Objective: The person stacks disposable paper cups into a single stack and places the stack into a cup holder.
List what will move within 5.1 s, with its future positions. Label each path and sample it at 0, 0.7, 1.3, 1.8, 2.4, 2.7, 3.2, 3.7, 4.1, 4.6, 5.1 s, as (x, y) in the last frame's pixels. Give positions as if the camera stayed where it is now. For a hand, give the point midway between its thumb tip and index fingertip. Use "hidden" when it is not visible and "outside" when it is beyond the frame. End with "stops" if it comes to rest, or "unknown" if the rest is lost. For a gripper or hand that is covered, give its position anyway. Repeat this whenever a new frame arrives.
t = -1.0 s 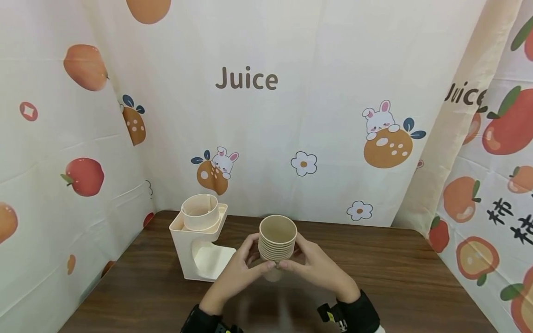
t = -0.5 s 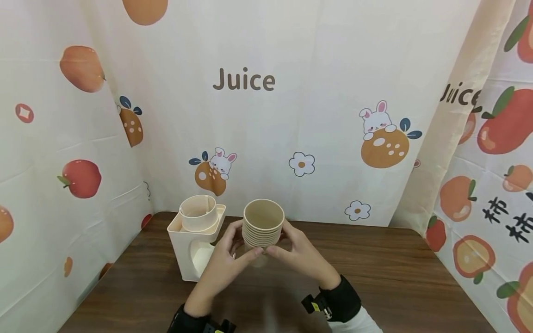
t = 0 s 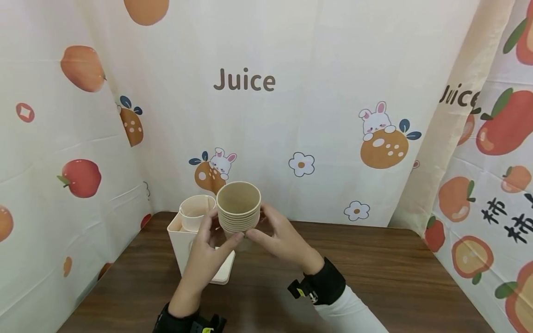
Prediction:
stack of beige paper cups: (239, 215) (201, 187) (190, 188) (193, 195) (195, 201) stops
left hand: (232, 222) (197, 195) (184, 192) (186, 202) (188, 205) (188, 205) (185, 200) (185, 200) (185, 202) (186, 204) (187, 206)
right hand: (245, 219) (213, 192) (198, 191) (201, 196) (203, 203) (205, 206) (202, 197) (200, 198) (200, 200) (202, 202) (203, 204)

